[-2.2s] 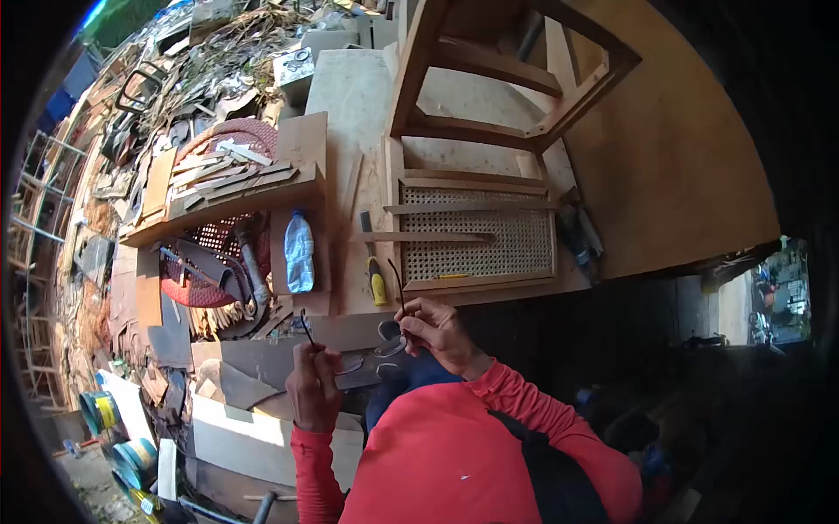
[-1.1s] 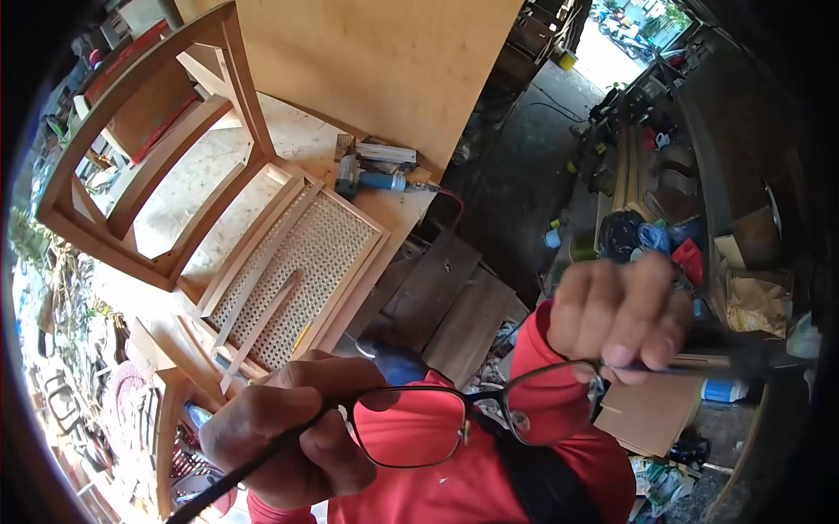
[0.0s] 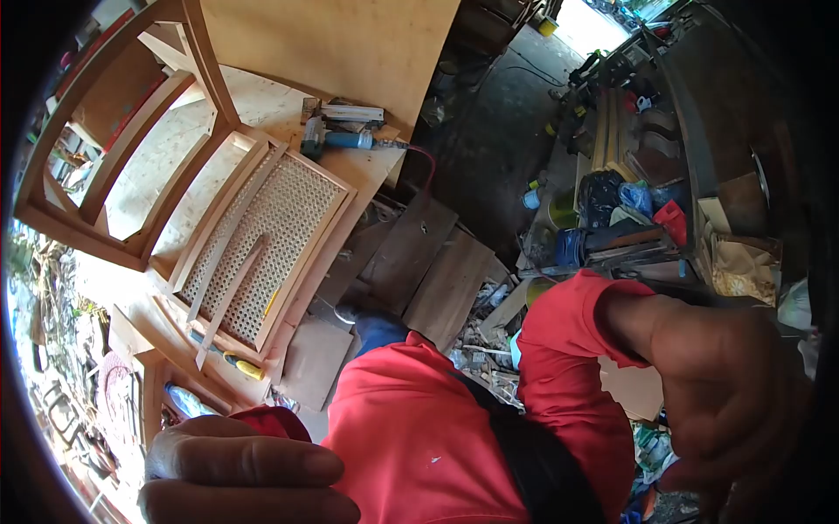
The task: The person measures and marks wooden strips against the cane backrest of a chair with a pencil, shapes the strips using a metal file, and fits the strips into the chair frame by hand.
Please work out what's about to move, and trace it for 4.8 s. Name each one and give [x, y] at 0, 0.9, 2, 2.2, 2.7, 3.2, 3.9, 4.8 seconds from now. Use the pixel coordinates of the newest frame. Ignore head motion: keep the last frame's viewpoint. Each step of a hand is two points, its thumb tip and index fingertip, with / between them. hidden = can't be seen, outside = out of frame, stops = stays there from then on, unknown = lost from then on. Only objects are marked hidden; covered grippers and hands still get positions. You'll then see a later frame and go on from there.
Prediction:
long flat wooden strip: [285, 225] [285, 225] [285, 225] [285, 225] [285, 225] [156, 394] [141, 357] [175, 304]
short mitered wooden strip: [228, 299] [228, 299] [229, 306] [232, 305] [247, 283] [261, 236] stops
curved grayish wooden strip: [232, 228] [232, 228] [232, 228] [232, 228] [232, 228] [232, 233] [237, 212] [242, 208]
left hand: outside [305, 397]/[297, 388] [259, 373]/[249, 370] [242, 403]/[234, 404] [247, 405]/[237, 409] [256, 416]/[250, 419] [248, 411]/[239, 414] [256, 393]/[244, 393]

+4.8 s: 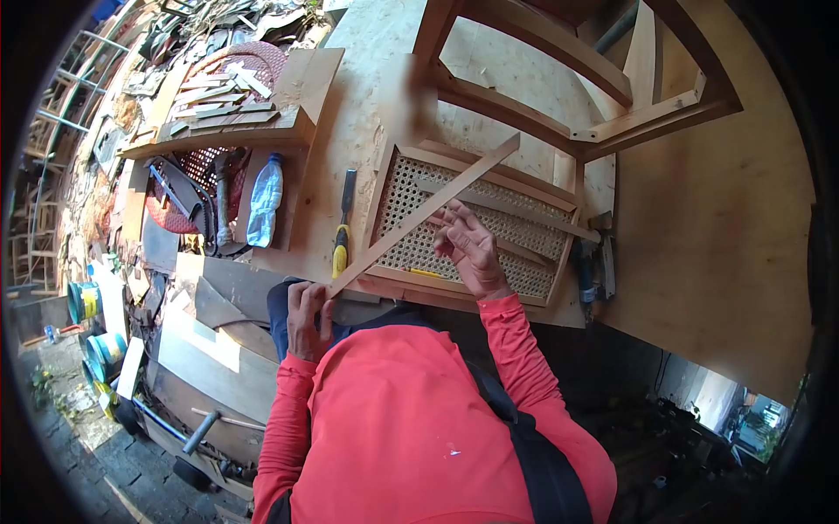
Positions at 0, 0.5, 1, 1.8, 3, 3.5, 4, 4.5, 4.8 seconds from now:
long flat wooden strip: [425, 212] [424, 242] [419, 251] [417, 263] [382, 295] [378, 296] [343, 292] [368, 262] [373, 257]
left hand: [328, 302]/[322, 289] [316, 309]/[304, 289] [321, 313]/[311, 292] [315, 324]/[324, 322] [348, 331]/[337, 309] [366, 323]/[357, 310] [342, 322]/[332, 307] [365, 310]/[360, 293] [368, 306]/[365, 286]
right hand: [453, 229]/[446, 202] [474, 225]/[464, 206] [481, 230]/[471, 209] [474, 231]/[454, 223] [417, 261]/[412, 276] [406, 252]/[403, 267] [435, 227]/[437, 219] [450, 171]/[451, 160] [431, 166]/[431, 157]

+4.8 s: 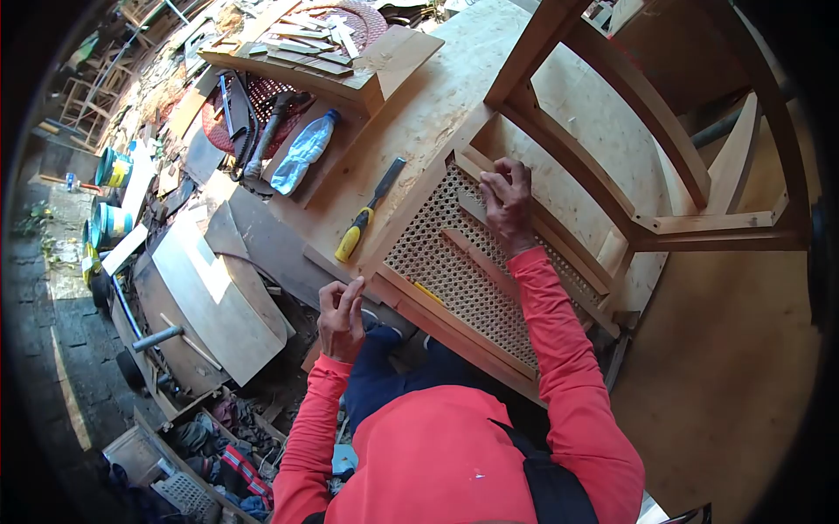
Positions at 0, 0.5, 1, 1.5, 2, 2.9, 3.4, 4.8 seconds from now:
long flat wooden strip: [379, 250] [385, 244] [385, 243] [384, 247] [378, 251] [372, 262] [369, 264] [365, 270]
yellow pencil: [427, 292] [427, 292] [427, 292] [427, 292] [427, 292] [422, 292] [431, 221] [378, 259]
left hand: [355, 299]/[360, 277] [365, 283]/[370, 261] [364, 288]/[374, 261] [365, 284]/[374, 259] [366, 284]/[371, 260] [366, 285]/[354, 277] stops
right hand: [482, 187]/[485, 177] [482, 185]/[484, 176] [482, 185]/[484, 175] [513, 205]/[516, 192] [459, 261]/[458, 255] [430, 301]/[427, 292] [429, 231]/[418, 232] [376, 264]/[368, 263]

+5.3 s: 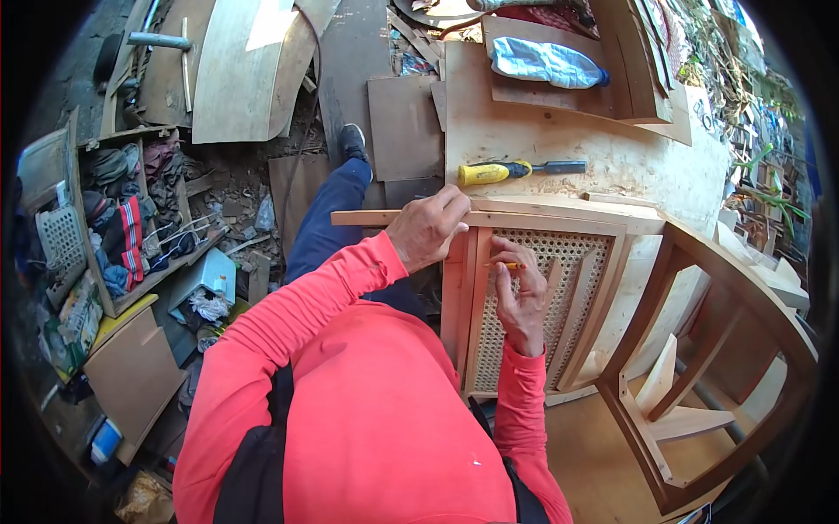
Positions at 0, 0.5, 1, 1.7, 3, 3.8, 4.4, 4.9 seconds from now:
long flat wooden strip: [481, 219] [479, 219] [476, 217] [479, 217] [525, 286] [542, 307] stops
short mitered wooden strip: [545, 299] [545, 299] [545, 299] [545, 299] [545, 299] [531, 324] [560, 390] [506, 364]
yellow pencil: [507, 265] [521, 234] [507, 223] [507, 222] [546, 355] [511, 293] [516, 350] hidden
left hand: [462, 229]/[461, 212] [461, 227]/[460, 212] [460, 227]/[460, 212] [460, 227]/[461, 211] [521, 276]/[534, 288] [527, 282]/[523, 287] [550, 333]/[545, 337] [529, 330]/[517, 333]
right hand: [500, 265]/[498, 260] [511, 233]/[511, 224] [501, 223]/[499, 215] [501, 220]/[499, 212] [535, 361]/[550, 354] [540, 331]/[559, 333] [577, 425]/[591, 427] [524, 369]/[549, 370]

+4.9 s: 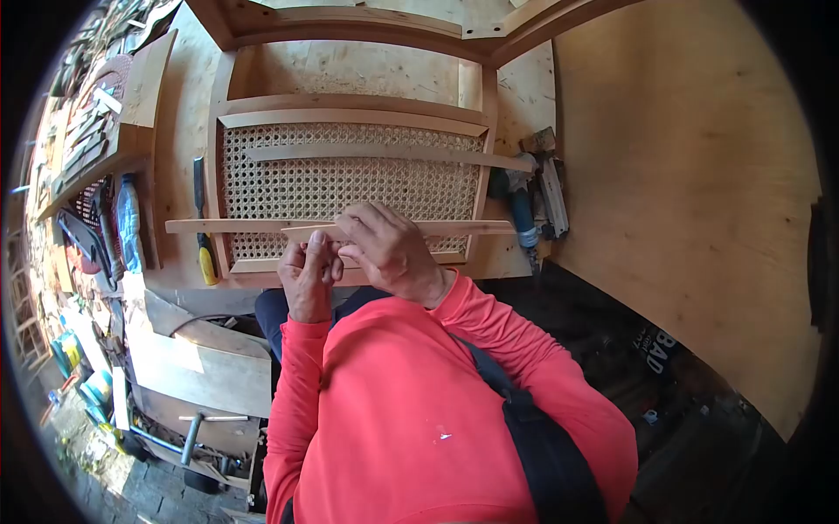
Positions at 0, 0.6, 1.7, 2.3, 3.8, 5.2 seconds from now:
long flat wooden strip: [275, 227] [261, 232] [239, 225] [240, 223] [282, 208] [260, 217]
short mitered wooden strip: [400, 229] [358, 231] [324, 215] [322, 215] [387, 195] [317, 212]
left hand: [315, 232]/[325, 241] [243, 239]/[247, 224] [233, 225]/[230, 224] [231, 228]/[229, 224] [396, 194]/[394, 183] [416, 178]/[410, 196]
right hand: [354, 245]/[347, 217] [337, 224]/[323, 208] [285, 217]/[273, 203] stops

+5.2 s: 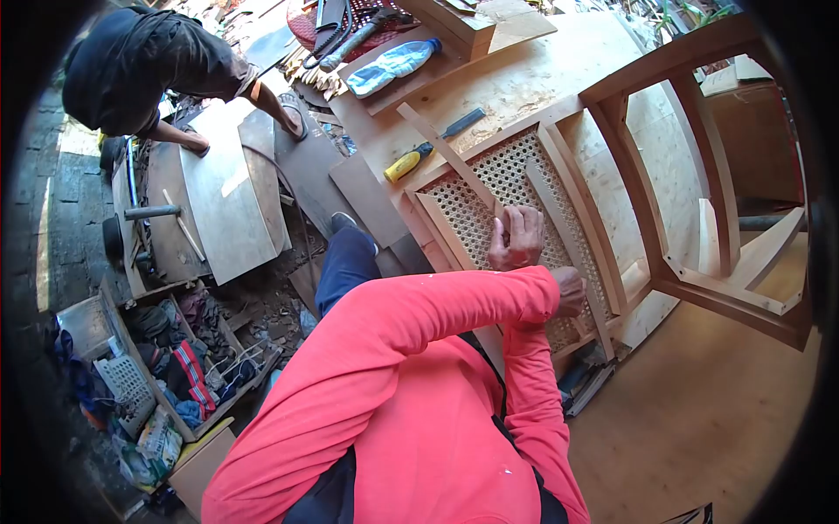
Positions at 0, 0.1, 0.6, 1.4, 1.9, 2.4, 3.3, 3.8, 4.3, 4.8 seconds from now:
long flat wooden strip: [493, 203] [494, 203] [498, 209] [504, 219] [494, 206] [495, 208] [492, 203] [490, 202] [492, 204] [498, 209]
short mitered wooden strip: [530, 250] [530, 250] [534, 256] [547, 279] [534, 259] [533, 256] [541, 263] [541, 264] [543, 268] [553, 281]
yellow pencil: hidden hidden hidden hidden hidden hidden [467, 205] [481, 221] [470, 220] [470, 186]
left hand: [565, 296]/[552, 301] [566, 295]/[554, 300] [563, 305]/[557, 297] [559, 296]/[565, 290] [559, 301]/[561, 293] [561, 304]/[557, 295] [470, 207]/[472, 195] [487, 222]/[492, 205] [472, 226]/[475, 214] [452, 195]/[461, 184]
right hand: [500, 221]/[507, 209] [500, 221]/[508, 209] [499, 222]/[509, 209] [493, 222]/[510, 210] [498, 224]/[510, 211] [498, 225]/[509, 209] [500, 223]/[509, 209] [500, 223]/[509, 211] [502, 223]/[508, 212] [509, 236]/[516, 221]

